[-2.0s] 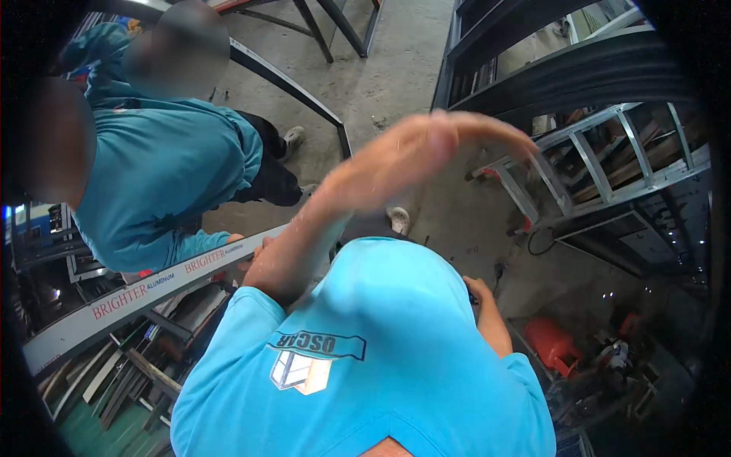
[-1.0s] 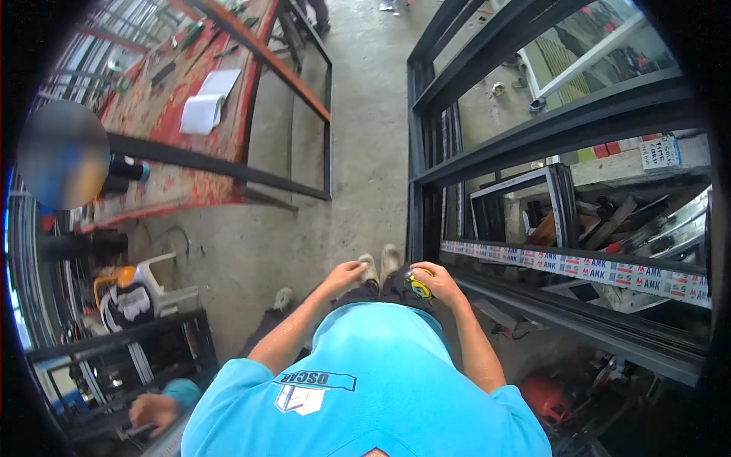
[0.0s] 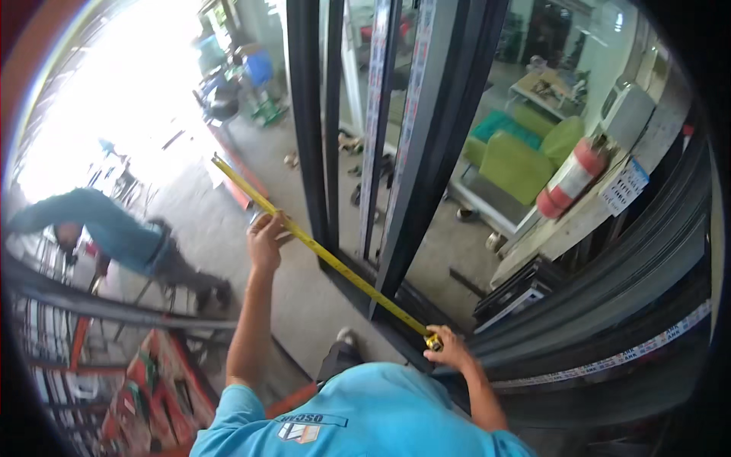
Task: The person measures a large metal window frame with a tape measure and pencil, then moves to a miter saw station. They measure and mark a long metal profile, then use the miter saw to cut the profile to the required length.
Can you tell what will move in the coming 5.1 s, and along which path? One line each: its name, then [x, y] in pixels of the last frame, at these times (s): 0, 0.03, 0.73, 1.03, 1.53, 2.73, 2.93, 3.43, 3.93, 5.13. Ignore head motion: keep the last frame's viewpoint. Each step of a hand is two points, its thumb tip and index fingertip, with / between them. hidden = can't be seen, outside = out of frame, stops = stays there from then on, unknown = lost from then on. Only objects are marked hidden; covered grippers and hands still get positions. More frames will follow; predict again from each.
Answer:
yellow tape measure: [433, 342] [435, 340] [448, 309] [430, 248] [395, 206] [412, 221] [415, 224] [417, 224] stops
left hand: [277, 215]/[283, 216] [276, 193]/[282, 195] outside outside outside outside stops
right hand: [430, 356]/[433, 332] [429, 352]/[433, 327] [466, 313]/[482, 315] [478, 274]/[499, 274] [453, 244]/[472, 248] [441, 231]/[458, 237] [443, 233]/[459, 239] [447, 234]/[463, 238] [448, 235]/[466, 243] [442, 233]/[460, 242]

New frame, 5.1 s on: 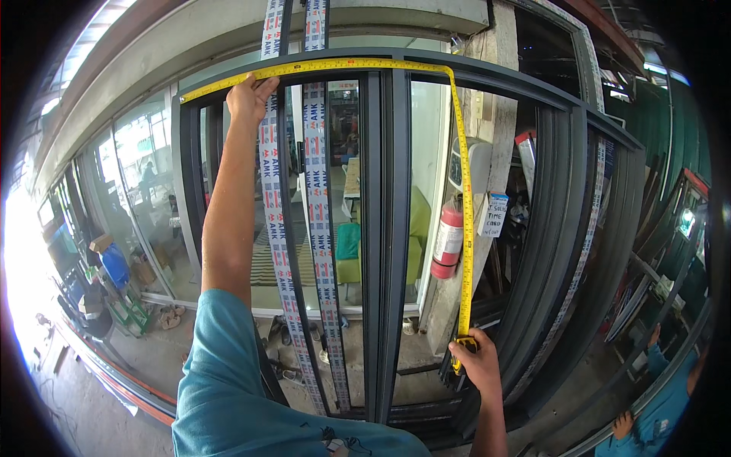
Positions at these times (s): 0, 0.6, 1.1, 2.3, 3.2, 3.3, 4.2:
yellow tape measure: [464, 348] [464, 347] [463, 347] [463, 351] [465, 348] [465, 347] [431, 426]
left hand: [249, 74]/[257, 72] [249, 74]/[256, 72] [248, 74]/[256, 72] [249, 74]/[257, 71] [249, 73]/[256, 70] [244, 71]/[250, 67] [403, 385]/[406, 387]
right hand: [452, 344]/[462, 340] [452, 343]/[461, 338] [452, 344]/[461, 340] [452, 347]/[461, 343] [453, 346]/[463, 342] [450, 347]/[460, 342] [419, 441]/[421, 418]

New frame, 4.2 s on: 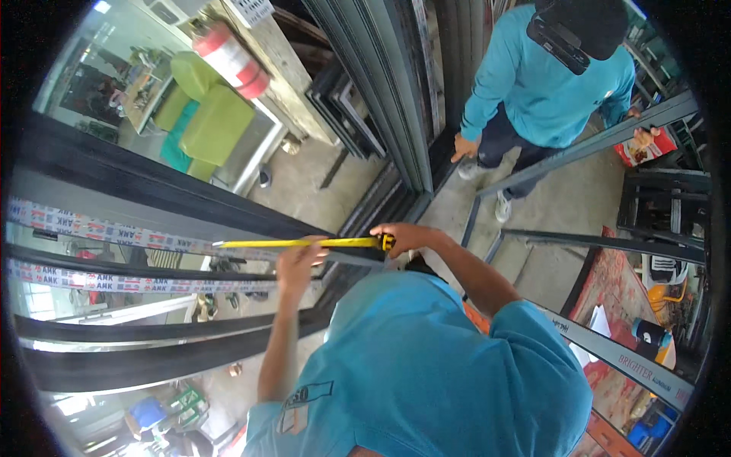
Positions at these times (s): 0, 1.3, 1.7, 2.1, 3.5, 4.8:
yellow tape measure: [385, 242] [462, 284] [462, 296] [459, 289] [494, 269] [513, 275]
left hand: [315, 244]/[321, 239] [339, 316]/[341, 315] [335, 292]/[336, 289] [355, 260]/[360, 249] [624, 217]/[669, 349] [414, 181]/[396, 168]
right hand: [392, 259]/[372, 233] [449, 280]/[458, 277] [449, 292]/[456, 289] [445, 281]/[455, 278] [482, 260]/[488, 264] [502, 266]/[506, 265]

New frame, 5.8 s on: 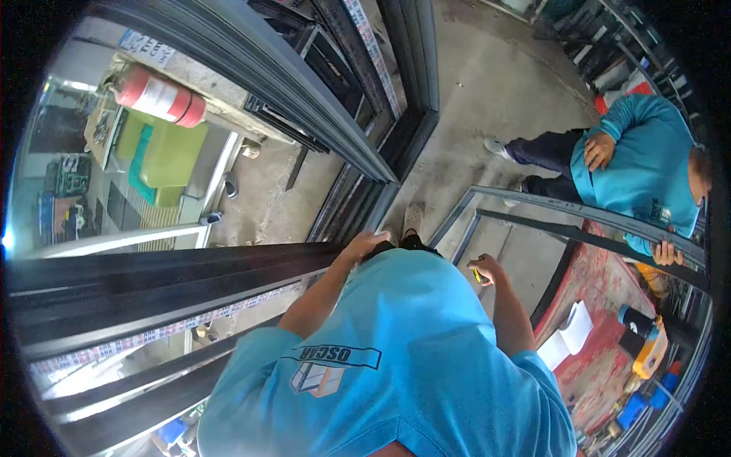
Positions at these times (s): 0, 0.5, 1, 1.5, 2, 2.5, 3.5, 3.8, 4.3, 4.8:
yellow tape measure: [480, 275] [482, 267] [504, 201] [509, 173] hidden hidden outside outside outside outside
left hand: [383, 236]/[377, 233] [450, 102]/[453, 101] unknown
right hand: [467, 265]/[474, 262] [474, 255]/[483, 250] [495, 201]/[501, 205] [502, 160]/[503, 164] [528, 104]/[530, 110] [548, 82]/[550, 88] outside outside outside outside

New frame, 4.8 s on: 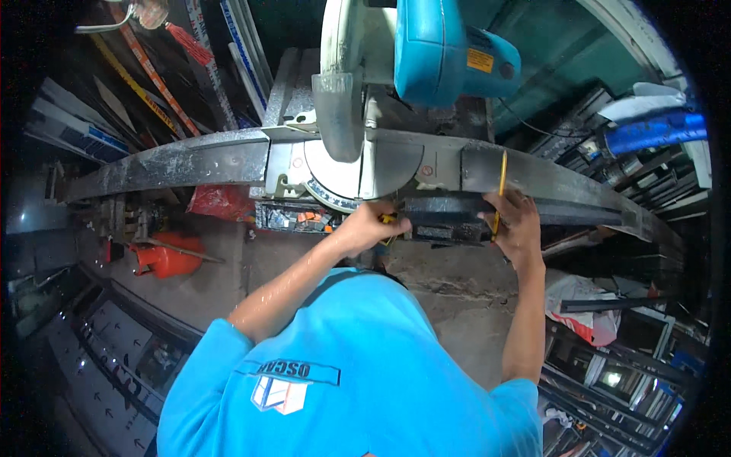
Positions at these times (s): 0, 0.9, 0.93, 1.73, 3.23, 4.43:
yellow tape measure: [388, 225] [368, 239] [370, 239] [300, 236] [266, 199] [263, 147]
yellow pencil: [500, 192] [473, 210] [494, 210] [575, 205] [277, 176] hidden
long dark metal profile: [514, 210] [517, 210] [520, 210] [437, 201] [286, 152] [286, 152]
left hand: [411, 222]/[401, 221] [375, 221]/[379, 221] [377, 220]/[380, 220] [297, 222]/[306, 216] [253, 184]/[266, 185] [173, 151]/[176, 157]
right hand: [487, 216]/[491, 197] [453, 238]/[462, 205] [477, 233]/[487, 204] [570, 218]/[569, 200] [251, 218]/[271, 189] [450, 179]/[456, 158]

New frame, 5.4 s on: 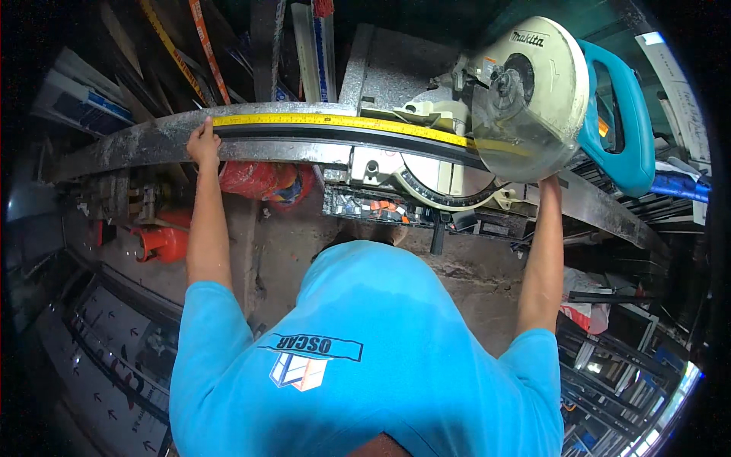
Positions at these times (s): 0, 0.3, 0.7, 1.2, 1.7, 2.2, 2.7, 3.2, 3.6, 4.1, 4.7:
yellow tape measure: [363, 123] [362, 121] [357, 125] [350, 125] [348, 127] [347, 126] [347, 127] [347, 127] [348, 127] [379, 124] [438, 157]
yellow pencil: hidden hidden [497, 210] [444, 150] [451, 153] [452, 152] [453, 152] [452, 151] [452, 151] [550, 207] [542, 190]
left hand: [208, 117]/[209, 124] [209, 116]/[209, 123] [208, 121]/[208, 126] [209, 120]/[208, 124] [208, 120]/[208, 125] [207, 121]/[206, 124] [207, 121]/[206, 124] [207, 121]/[206, 124] [206, 121]/[205, 124] [204, 120]/[202, 122] [248, 134]/[249, 130]
right hand: [531, 131]/[535, 128] [539, 132]/[539, 131] [489, 202]/[483, 197] [421, 135]/[422, 131] [425, 142]/[426, 143] stops

